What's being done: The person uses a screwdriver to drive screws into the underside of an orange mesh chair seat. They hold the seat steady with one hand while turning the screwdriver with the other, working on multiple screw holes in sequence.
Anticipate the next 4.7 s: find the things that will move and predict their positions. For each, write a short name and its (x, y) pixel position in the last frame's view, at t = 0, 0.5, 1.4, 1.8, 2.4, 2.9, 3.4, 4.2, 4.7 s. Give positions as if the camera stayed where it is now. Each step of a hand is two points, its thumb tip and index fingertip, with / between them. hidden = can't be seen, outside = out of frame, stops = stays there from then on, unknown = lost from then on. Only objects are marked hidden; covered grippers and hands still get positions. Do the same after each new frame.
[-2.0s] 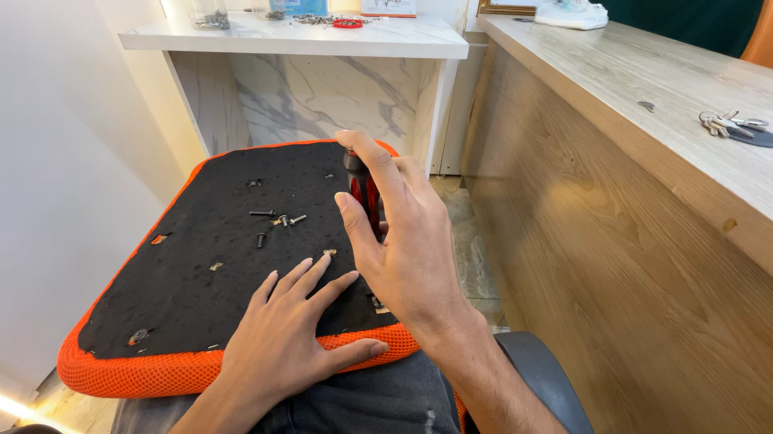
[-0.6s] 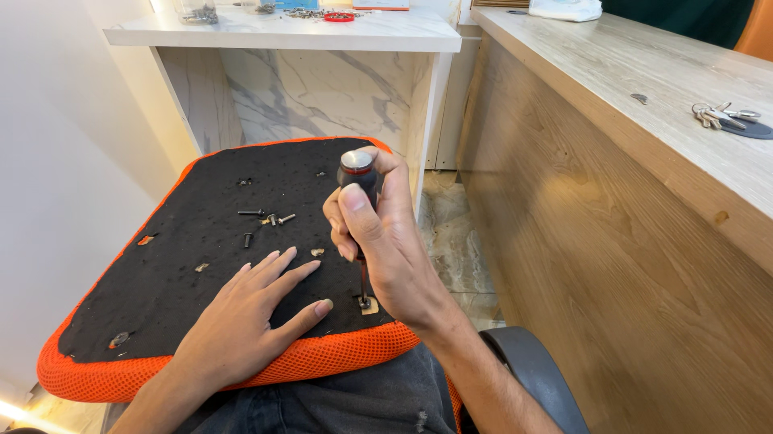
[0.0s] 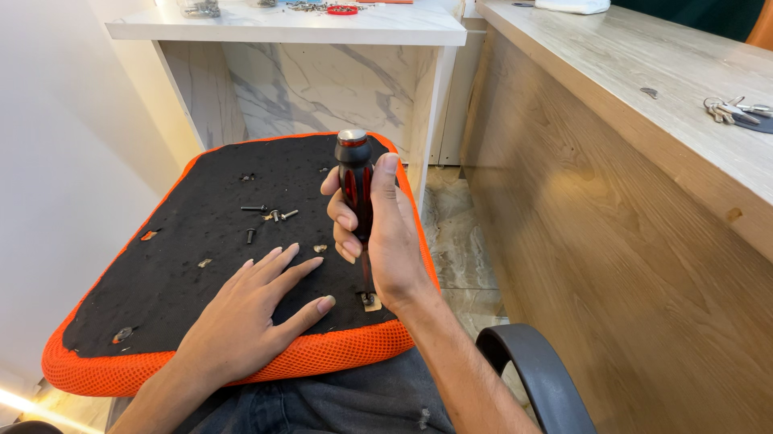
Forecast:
red and black screwdriver: (359, 207) (368, 207) (367, 210) (369, 209) (376, 206) (370, 208) (365, 210) (370, 207) (370, 207)
left hand: (325, 307)/(314, 259) (325, 307)/(314, 257) (323, 306)/(315, 257) (323, 306)/(315, 258) (323, 308)/(313, 257) (331, 309)/(315, 254) (335, 312)/(321, 257) (245, 251)/(237, 214) (168, 265)/(118, 256)
right hand: (395, 152)/(326, 187) (399, 164)/(355, 184) (411, 171)/(356, 201) (404, 170)/(349, 194) (407, 177)/(360, 185) (412, 166)/(347, 187) (397, 170)/(335, 198) (411, 173)/(354, 183) (393, 172)/(350, 179)

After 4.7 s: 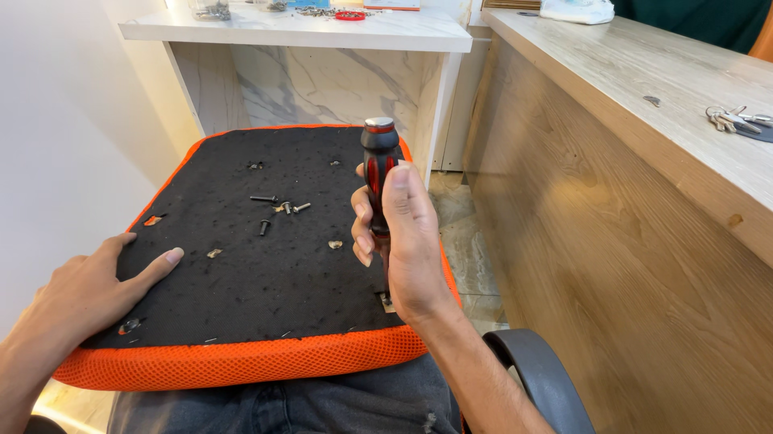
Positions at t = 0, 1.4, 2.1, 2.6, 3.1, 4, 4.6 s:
red and black screwdriver: (380, 205) (403, 205) (407, 207) (404, 208) (418, 209) (410, 207) (408, 207)
left hand: (173, 260)/(123, 250) (373, 360)/(386, 292) (365, 334)/(384, 289) stops
right hand: (405, 171)/(361, 177) (429, 162)/(397, 181) (436, 158)/(397, 177) (445, 150)/(377, 175) (424, 162)/(399, 162) (450, 156)/(398, 177) (461, 152)/(391, 174)

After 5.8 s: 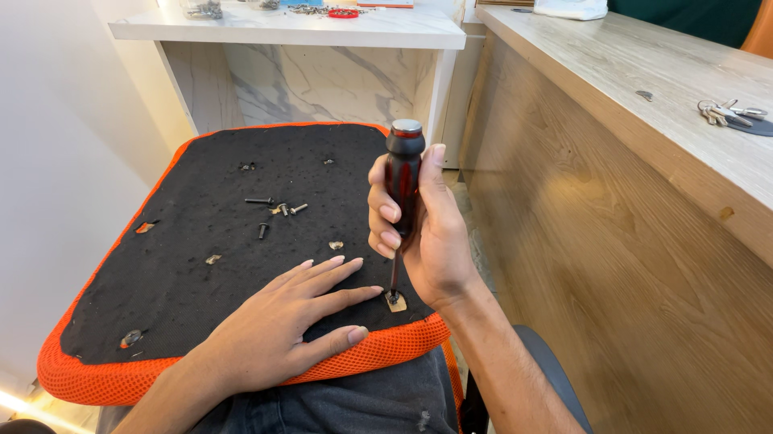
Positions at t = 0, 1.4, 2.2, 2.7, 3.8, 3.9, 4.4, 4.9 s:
right hand: (445, 140)/(376, 178) (435, 150)/(379, 164) (462, 150)/(392, 163) (458, 135)/(385, 174) (461, 145)/(389, 161) (448, 149)/(395, 166) (435, 153)/(377, 174) (449, 152)/(383, 168)

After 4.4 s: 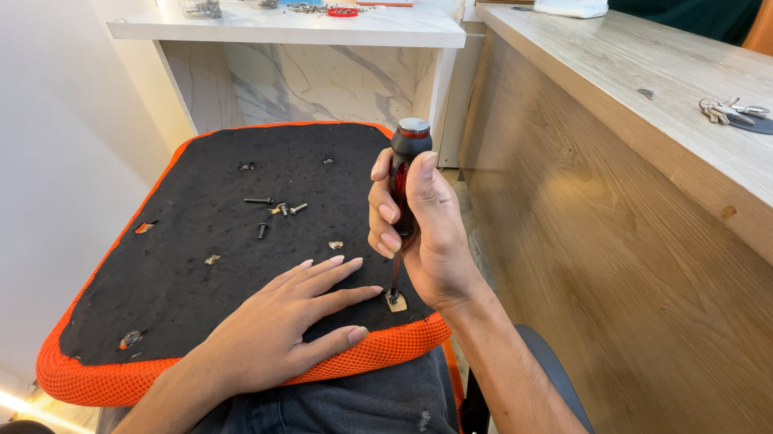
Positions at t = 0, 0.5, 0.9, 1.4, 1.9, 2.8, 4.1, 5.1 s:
right hand: (437, 151)/(378, 173) (451, 151)/(385, 167) (453, 145)/(394, 166) (460, 137)/(381, 170) (448, 156)/(392, 177) (448, 155)/(382, 167) (454, 149)/(390, 179) (453, 149)/(387, 178)

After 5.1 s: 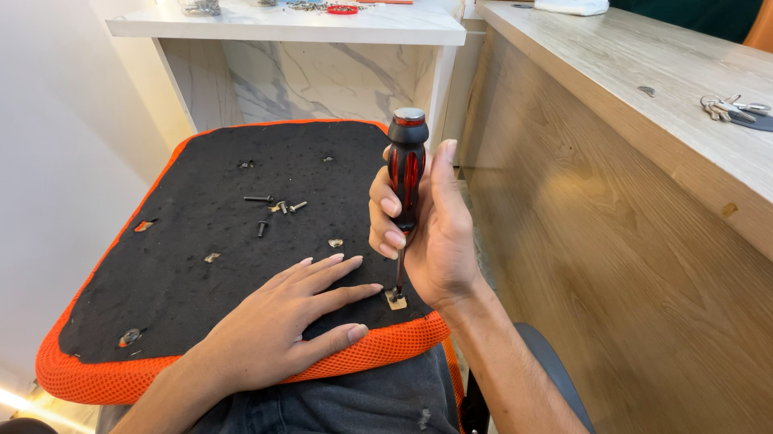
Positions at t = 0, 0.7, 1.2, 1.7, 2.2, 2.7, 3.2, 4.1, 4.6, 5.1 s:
red and black screwdriver: (403, 197) (417, 198) (424, 195) (419, 198) (408, 200) (407, 208) (411, 205) stops
left hand: (359, 334)/(375, 288) (362, 332)/(374, 288) (406, 301)/(396, 273) (403, 306)/(395, 289) (402, 307)/(393, 290) (403, 308)/(392, 295) stops
right hand: (452, 145)/(387, 175) (461, 146)/(402, 159) (471, 146)/(410, 154) (475, 146)/(403, 157) (463, 151)/(393, 167) (461, 142)/(379, 174) (460, 150)/(391, 172) (472, 149)/(398, 168) (478, 141)/(393, 170) (455, 150)/(398, 166)

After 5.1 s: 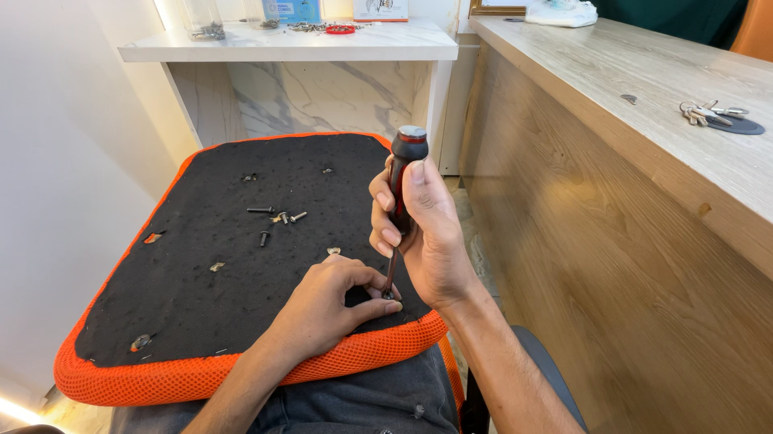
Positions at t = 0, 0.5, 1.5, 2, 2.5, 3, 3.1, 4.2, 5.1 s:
right hand: (434, 159)/(386, 176) (447, 152)/(378, 179) (452, 152)/(381, 185) (449, 154)/(385, 174) (450, 150)/(381, 183) (454, 159)/(388, 173) (454, 155)/(388, 177) (464, 150)/(390, 183) (457, 156)/(386, 187)

